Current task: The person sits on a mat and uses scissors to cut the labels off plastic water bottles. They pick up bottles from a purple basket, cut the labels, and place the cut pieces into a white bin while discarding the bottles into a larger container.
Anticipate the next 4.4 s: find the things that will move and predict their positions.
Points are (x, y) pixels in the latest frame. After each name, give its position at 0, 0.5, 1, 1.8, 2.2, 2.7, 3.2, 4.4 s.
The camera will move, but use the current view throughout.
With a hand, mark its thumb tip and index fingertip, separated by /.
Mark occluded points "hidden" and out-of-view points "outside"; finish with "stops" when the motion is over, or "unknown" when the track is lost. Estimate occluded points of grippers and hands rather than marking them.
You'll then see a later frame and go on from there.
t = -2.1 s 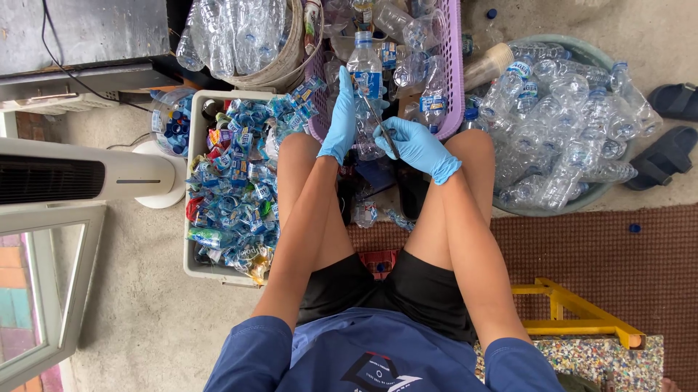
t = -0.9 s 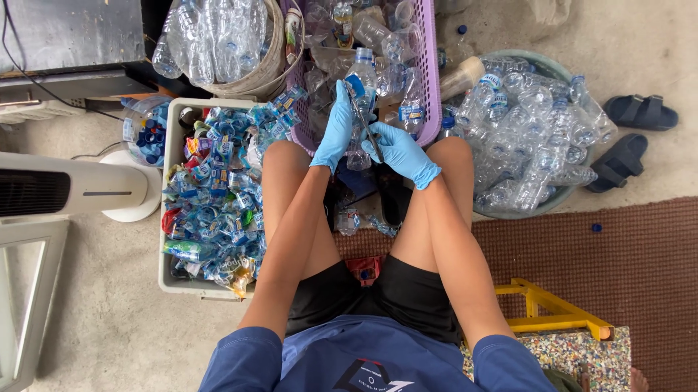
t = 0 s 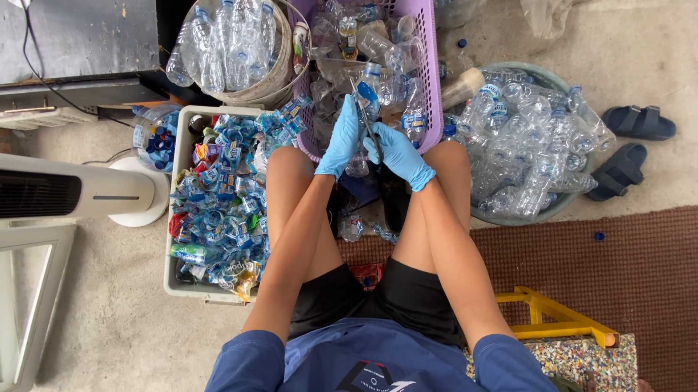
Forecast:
metal scissors: (368, 124) (364, 126) (291, 143) hidden hidden hidden hidden hidden
clear plastic bottle without cap: (365, 114) (358, 111) (275, 134) (196, 293) (200, 266) (204, 257) (201, 264) (197, 278)
blue bottle label: (368, 96) (360, 90) (268, 123) (190, 289) (195, 262) (200, 254) (198, 261) (235, 240)
left hand: (355, 110)/(348, 89) (348, 110)/(340, 92) (234, 122)/(282, 112) (161, 302)/(189, 282) (222, 265)/(199, 258) (228, 264)/(197, 253) (217, 276)/(187, 258) (195, 303)/(179, 271)
right hand: (369, 140)/(366, 134) (360, 146)/(357, 135) (300, 168)/(290, 154) (236, 232)/(234, 224) (200, 273)/(202, 256) (210, 260)/(215, 253) (211, 256)/(203, 245) (229, 239)/(230, 239)

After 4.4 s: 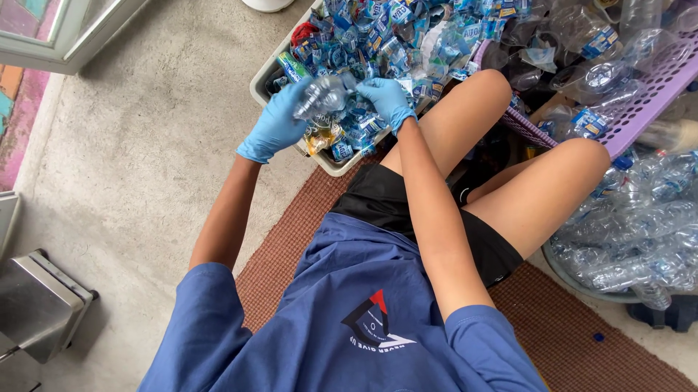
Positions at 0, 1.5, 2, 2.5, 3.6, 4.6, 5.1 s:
clear plastic bottle without cap: (321, 98) (355, 35) outside outside outside hidden hidden
left hand: (301, 119)/(314, 77) (358, 37)/(357, 26) (397, 81)/(390, 97) (426, 92)/(427, 92) (405, 91)/(410, 87) (365, 95)/(367, 94) (377, 101)/(375, 96)
right hand: (358, 86)/(357, 86) (368, 69)/(364, 62) outside/(695, 168) outside/(685, 283) outside/(697, 285) (694, 93)/outside (396, 70)/(392, 61)

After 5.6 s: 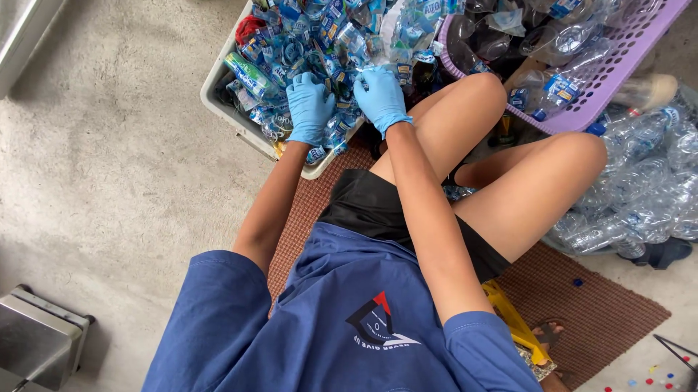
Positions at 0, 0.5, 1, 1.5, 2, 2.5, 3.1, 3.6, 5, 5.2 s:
metal scissors: hidden hidden (297, 69) (325, 83) (349, 67) (370, 67) (687, 42) outside hidden hidden
clear plastic bottle with blue neck ring: (568, 79) (568, 79) (568, 79) (568, 79) (568, 79) (568, 79) (568, 79) (577, 66) (537, 75) (557, 67)
blue and yellow bottle label: (561, 88) (561, 88) (561, 88) (561, 88) (561, 88) (561, 88) (561, 88) hidden (560, 56) (579, 49)
blue bottle cap: hidden hidden hidden hidden hidden hidden hidden hidden (679, 40) outside
left hand: (332, 93)/(320, 96) (347, 93)/(314, 96) (324, 93)/(316, 92) (332, 96)/(328, 87) (335, 91)/(338, 83) (336, 89)/(338, 81) (564, 16)/(562, 27) (598, 103)/(588, 100) (651, 81)/(658, 31) (624, 112)/(623, 85)
right hand: (358, 78)/(364, 89) (363, 80)/(370, 92) (343, 89)/(338, 85) (326, 92)/(322, 77) (333, 73)/(332, 56) (354, 67)/(361, 50) (683, 31)/(689, 2) outside (582, 96)/(599, 83) (611, 89)/(632, 76)

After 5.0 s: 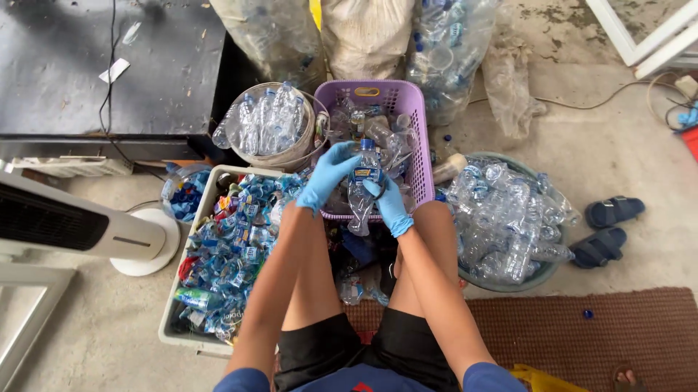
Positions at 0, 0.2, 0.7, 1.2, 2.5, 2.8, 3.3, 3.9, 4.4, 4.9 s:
clear plastic bottle with blue neck ring: (363, 187) (370, 179) (342, 155) (351, 157) (357, 168) (357, 167) (355, 167) (357, 169) stops
blue and yellow bottle label: (365, 174) (373, 167) (341, 142) (353, 149) (360, 161) (360, 160) (358, 160) (360, 162) stops
blue bottle cap: (368, 144) (376, 136) (337, 108) (351, 113) (364, 126) (363, 126) (360, 126) (365, 128) (368, 129) (370, 131)
left hand: (366, 160)/(359, 145) (379, 175)/(377, 167) (347, 142)/(342, 138) (344, 146)/(341, 141) (350, 160)/(354, 150) (352, 159)/(353, 152) (352, 157)/(351, 151) (358, 160)/(356, 152) stops
right hand: (360, 181)/(365, 172) (369, 171)/(374, 163) (370, 191)/(363, 183) (364, 206)/(360, 196) (360, 206)/(361, 195) (359, 206)/(361, 195) (358, 207)/(360, 193) (362, 206)/(365, 192) stops

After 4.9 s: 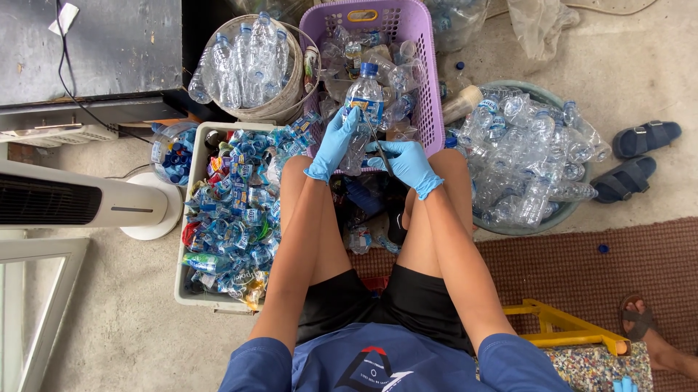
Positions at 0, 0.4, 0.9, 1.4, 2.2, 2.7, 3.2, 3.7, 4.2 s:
metal scissors: (377, 144) (377, 144) (379, 142) (379, 142) (379, 146) (383, 145) (328, 140) hidden hidden
clear plastic bottle with blue neck ring: (361, 118) (361, 118) (363, 117) (364, 119) (365, 123) (369, 126) (272, 141) (213, 308) (221, 293)
blue and yellow bottle label: (364, 110) (364, 109) (366, 110) (367, 111) (368, 114) (374, 118) (268, 131) (205, 302) (212, 287)
blue bottle cap: (369, 70) (368, 69) (372, 70) (374, 71) (374, 75) (381, 80) (242, 96) (181, 286) hidden
left hand: (359, 110)/(355, 97) (358, 109)/(353, 96) (359, 111)/(356, 98) (362, 111)/(358, 99) (362, 113)/(360, 101) (369, 116)/(368, 104) (254, 144)/(259, 135) (201, 304)/(207, 293) (214, 288)/(209, 283)
right hand: (365, 163)/(368, 144) (362, 164)/(368, 144) (360, 163)/(365, 143) (361, 163)/(367, 144) (365, 161)/(371, 142) (372, 155)/(375, 146) (320, 174)/(322, 144) (241, 247)/(244, 229) (223, 259)/(224, 251)

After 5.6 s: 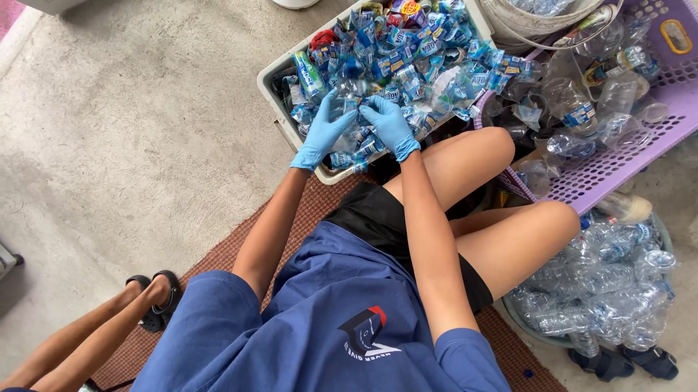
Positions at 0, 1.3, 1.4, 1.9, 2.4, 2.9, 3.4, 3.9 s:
clear plastic bottle with blue neck ring: (348, 114) (335, 93) (361, 86) (452, 99) (432, 147) (310, 164) (267, 138) (332, 84)
blue bottle cap: (351, 72) (326, 55) (358, 39) (484, 56) (489, 115) (345, 110) hidden hidden
left hand: (358, 111)/(336, 86) (358, 102)/(344, 93) (383, 94)/(369, 87) (448, 129)/(448, 100) (410, 167)/(424, 137) (310, 159)/(324, 131) (257, 135)/(283, 122) (322, 94)/(335, 86)
right hand: (354, 104)/(353, 103) (383, 88)/(388, 77) (376, 93)/(384, 80) (488, 95)/(490, 99) (474, 102)/(487, 135) (345, 84)/(347, 106) outside (346, 75)/(346, 84)

